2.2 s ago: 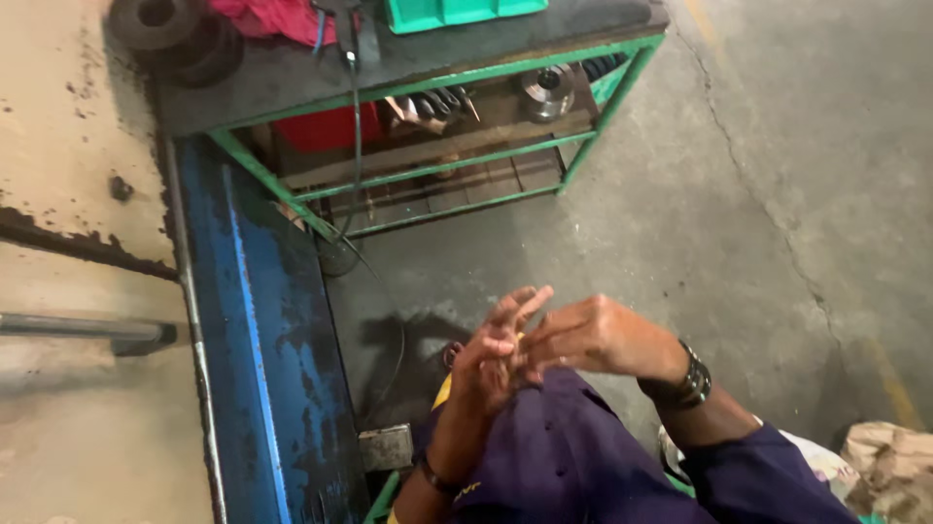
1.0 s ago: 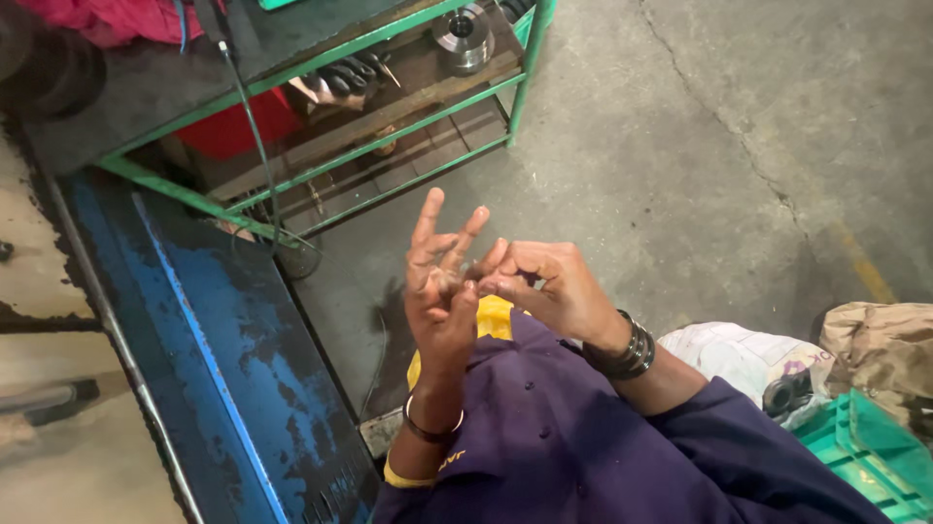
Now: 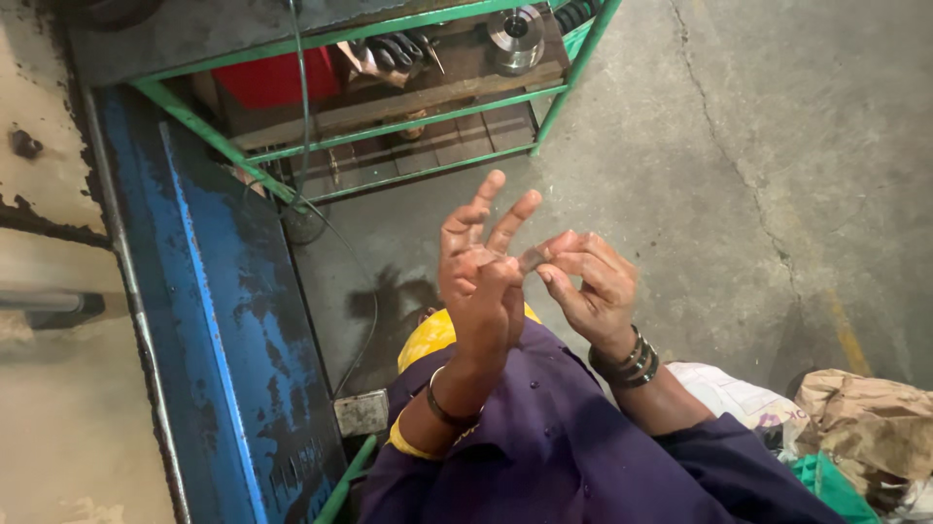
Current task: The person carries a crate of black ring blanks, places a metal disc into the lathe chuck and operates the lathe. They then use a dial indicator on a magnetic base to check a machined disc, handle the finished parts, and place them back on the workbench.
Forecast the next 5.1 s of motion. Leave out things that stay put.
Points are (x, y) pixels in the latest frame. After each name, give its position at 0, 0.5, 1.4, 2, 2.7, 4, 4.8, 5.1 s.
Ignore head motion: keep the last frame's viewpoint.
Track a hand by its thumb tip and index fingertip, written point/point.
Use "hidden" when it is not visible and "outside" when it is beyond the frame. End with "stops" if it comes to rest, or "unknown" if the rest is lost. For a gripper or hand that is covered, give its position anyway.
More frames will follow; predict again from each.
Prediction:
left hand: (513, 264)/(490, 209) (522, 266)/(503, 217) (531, 268)/(520, 253) (527, 281)/(537, 288) (472, 218)/(480, 224) (339, 109)/(332, 98) (312, 88)/(298, 70) (282, 105)/(267, 93)
right hand: (537, 270)/(550, 263) (554, 267)/(566, 254) (546, 251)/(530, 241) (524, 280)/(520, 278) (461, 219)/(458, 224) outside outside outside

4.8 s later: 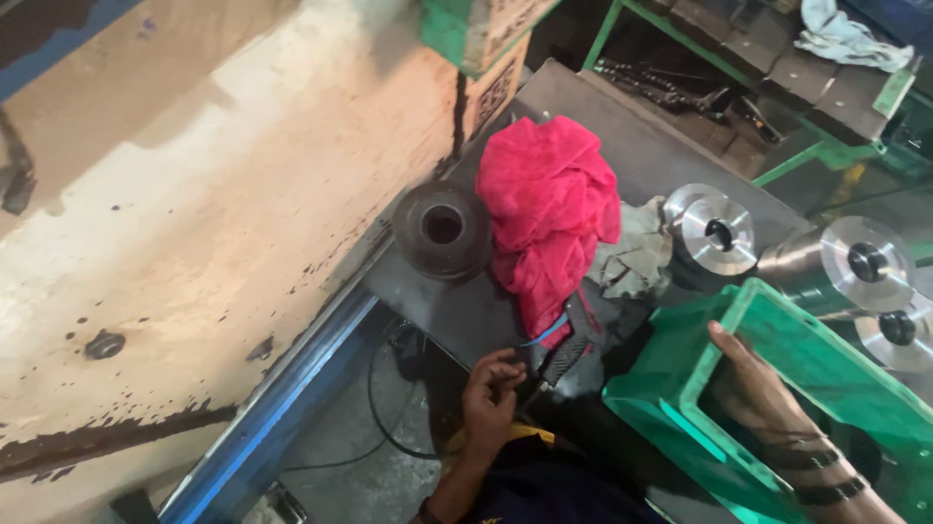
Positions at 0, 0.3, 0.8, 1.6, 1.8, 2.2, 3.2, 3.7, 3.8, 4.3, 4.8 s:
green plastic crate: (780, 415) (780, 415) (780, 415) (780, 415) (780, 415) (780, 415) (822, 430) (675, 416) (675, 416) (675, 416) (851, 429)
black ring blank: hidden hidden hidden (551, 253) (438, 214) (424, 220) (424, 220) hidden hidden hidden hidden
black ring blank: (733, 398) (733, 398) (733, 398) (733, 398) (733, 398) (733, 398) (762, 415) (435, 221) (423, 208) (424, 218) (424, 218)
left hand: (508, 382)/(513, 371) (476, 369)/(475, 358) (435, 390)/(435, 380) (437, 400)/(435, 393) (401, 432)/(399, 425) (390, 432)/(386, 422) (674, 373)/(664, 346) (502, 424)/(496, 395) (461, 441)/(448, 417) (590, 389)/(589, 352) (673, 381)/(658, 346)
right hand: (716, 327)/(704, 319) (732, 325)/(705, 326) (725, 328)/(709, 330) (575, 224)/(569, 206) (467, 190)/(462, 172) (448, 170)/(455, 162) (779, 441)/(753, 389) (447, 288)/(449, 226) (407, 261)/(413, 209) (726, 411)/(727, 404) (753, 473)/(776, 430)

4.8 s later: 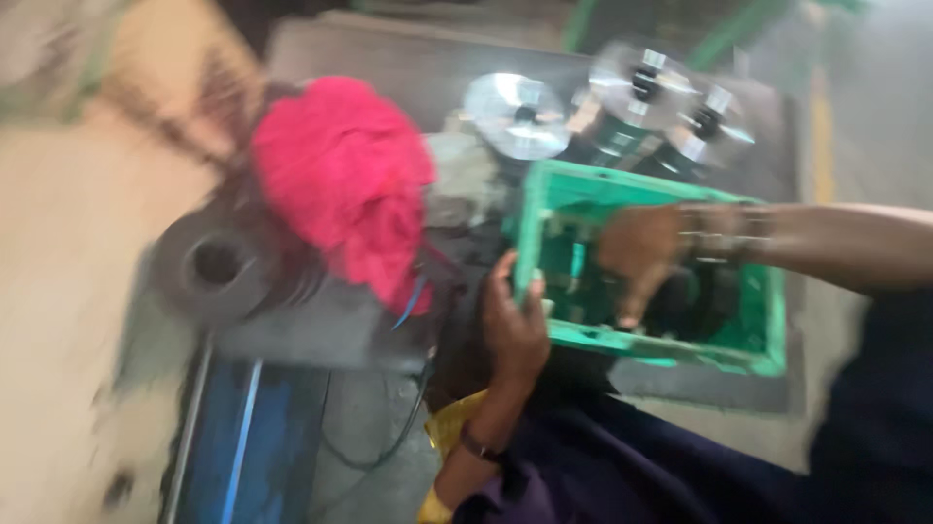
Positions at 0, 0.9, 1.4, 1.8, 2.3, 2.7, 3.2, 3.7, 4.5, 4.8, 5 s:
green plastic crate: (652, 268) (530, 324) (663, 266) (646, 265) (569, 287) (569, 287) (635, 272) (646, 262) (615, 268) stops
black ring blank: (620, 284) (187, 260) (187, 260) (187, 260) (187, 260) hidden hidden hidden hidden hidden hidden
black ring blank: hidden hidden (600, 278) (623, 271) (302, 215) (183, 265) (183, 265) (183, 265) hidden hidden hidden
black ring blank: hidden hidden hidden hidden hidden hidden (651, 291) (645, 226) (145, 255) stops
black ring blank: (711, 298) (711, 298) (711, 298) (711, 298) (711, 298) (711, 298) (711, 298) (711, 298) (711, 298) (711, 298) (669, 276)
left hand: (537, 284)/(514, 258) (409, 394)/(390, 365) (529, 284)/(504, 256) (543, 276)/(522, 253) (394, 349)/(380, 322) (375, 388)/(359, 369) (533, 287)/(508, 248) (521, 261)/(486, 236) (403, 354)/(387, 333) (475, 316)/(462, 289) (489, 292)/(475, 267)
right hand: (636, 325)/(645, 274) (226, 124)/(225, 127) (620, 325)/(606, 300) (670, 326)/(639, 297) (382, 263)/(349, 197) (275, 180)/(251, 119) (650, 344)/(647, 317) (721, 287)/(669, 234) (477, 140)/(490, 82) (722, 315)/(736, 303) (632, 328)/(628, 302)

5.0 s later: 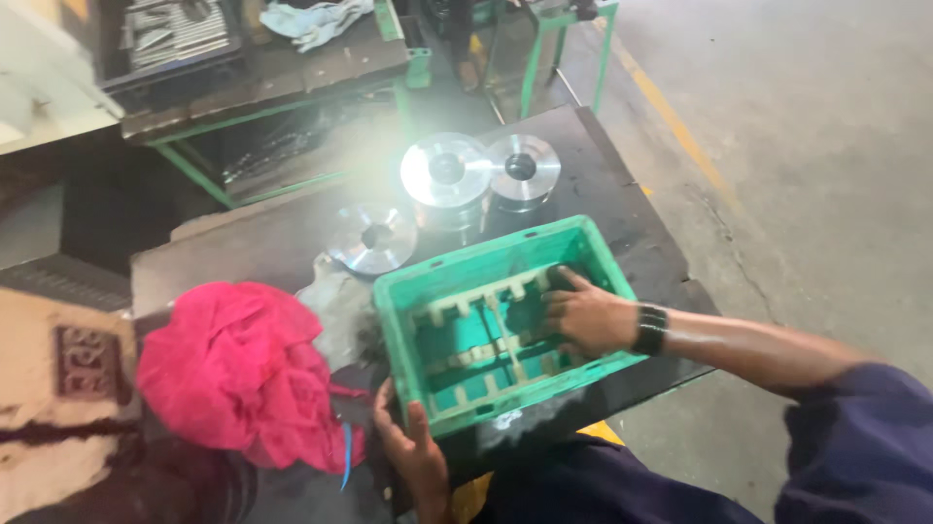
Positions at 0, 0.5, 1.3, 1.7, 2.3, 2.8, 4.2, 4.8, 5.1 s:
green plastic crate: (503, 323) (508, 330) (387, 407) (387, 407) (387, 407) (387, 407) (505, 368) outside outside
black ring blank: (569, 291) (568, 297) (248, 433) outside outside outside hidden hidden hidden
left hand: (418, 399)/(397, 380) (406, 415)/(392, 395) (423, 495)/(401, 467) outside outside/(367, 496) (413, 523)/(400, 504) (540, 485)/(494, 505) outside outside
right hand: (565, 353)/(550, 331) (588, 360)/(536, 345) (326, 445)/(270, 413) outside (203, 494)/(112, 502) (289, 480)/(175, 452) (511, 268)/(499, 263) outside outside

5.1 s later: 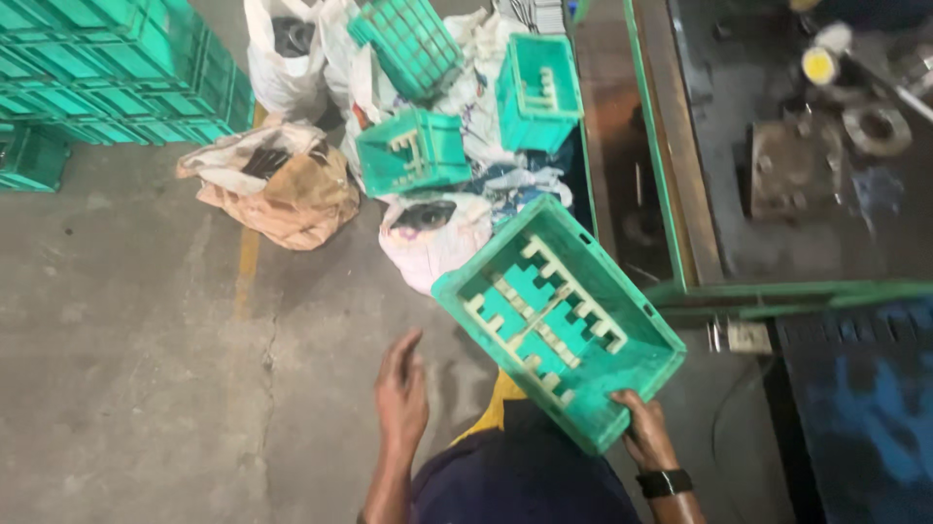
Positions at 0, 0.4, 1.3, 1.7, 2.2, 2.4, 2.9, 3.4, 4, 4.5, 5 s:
green plastic crate: (558, 320) (554, 40) (509, 46) (509, 46) hidden hidden hidden hidden hidden hidden hidden
left hand: (416, 360)/(417, 335) (492, 247)/(489, 228) (376, 229)/(343, 226) (300, 430)/(241, 405) outside outside outside outside outside outside outside
right hand: (617, 391)/(612, 382) (559, 98)/(552, 113) (409, 173)/(403, 186) (329, 352)/(335, 354) outside outside outside outside outside outside outside

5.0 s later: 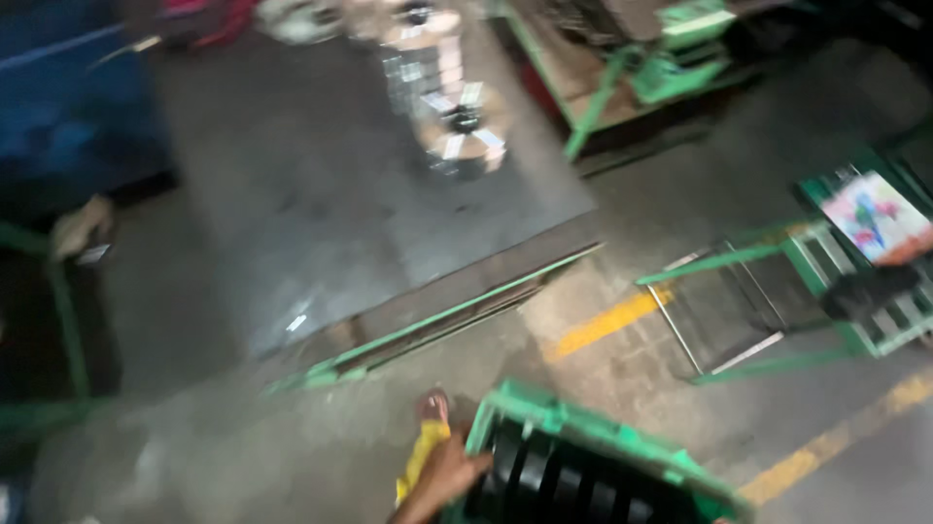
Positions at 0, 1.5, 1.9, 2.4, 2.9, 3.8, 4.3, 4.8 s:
green plastic crate: (590, 469) (302, 143) (303, 140) (278, 92) (221, 71) stops
left hand: (487, 455)/(474, 423) (268, 181)/(189, 165) (274, 189)/(188, 156) (231, 133)/(173, 66) outside/(65, 141) outside outside outside
right hand: (711, 490)/(704, 484) (439, 186)/(426, 188) (438, 193)/(427, 190) (366, 200)/(353, 209) (323, 245)/(319, 240) (38, 456)/(40, 430) (88, 161)/(104, 154) (265, 48)/(317, 67)

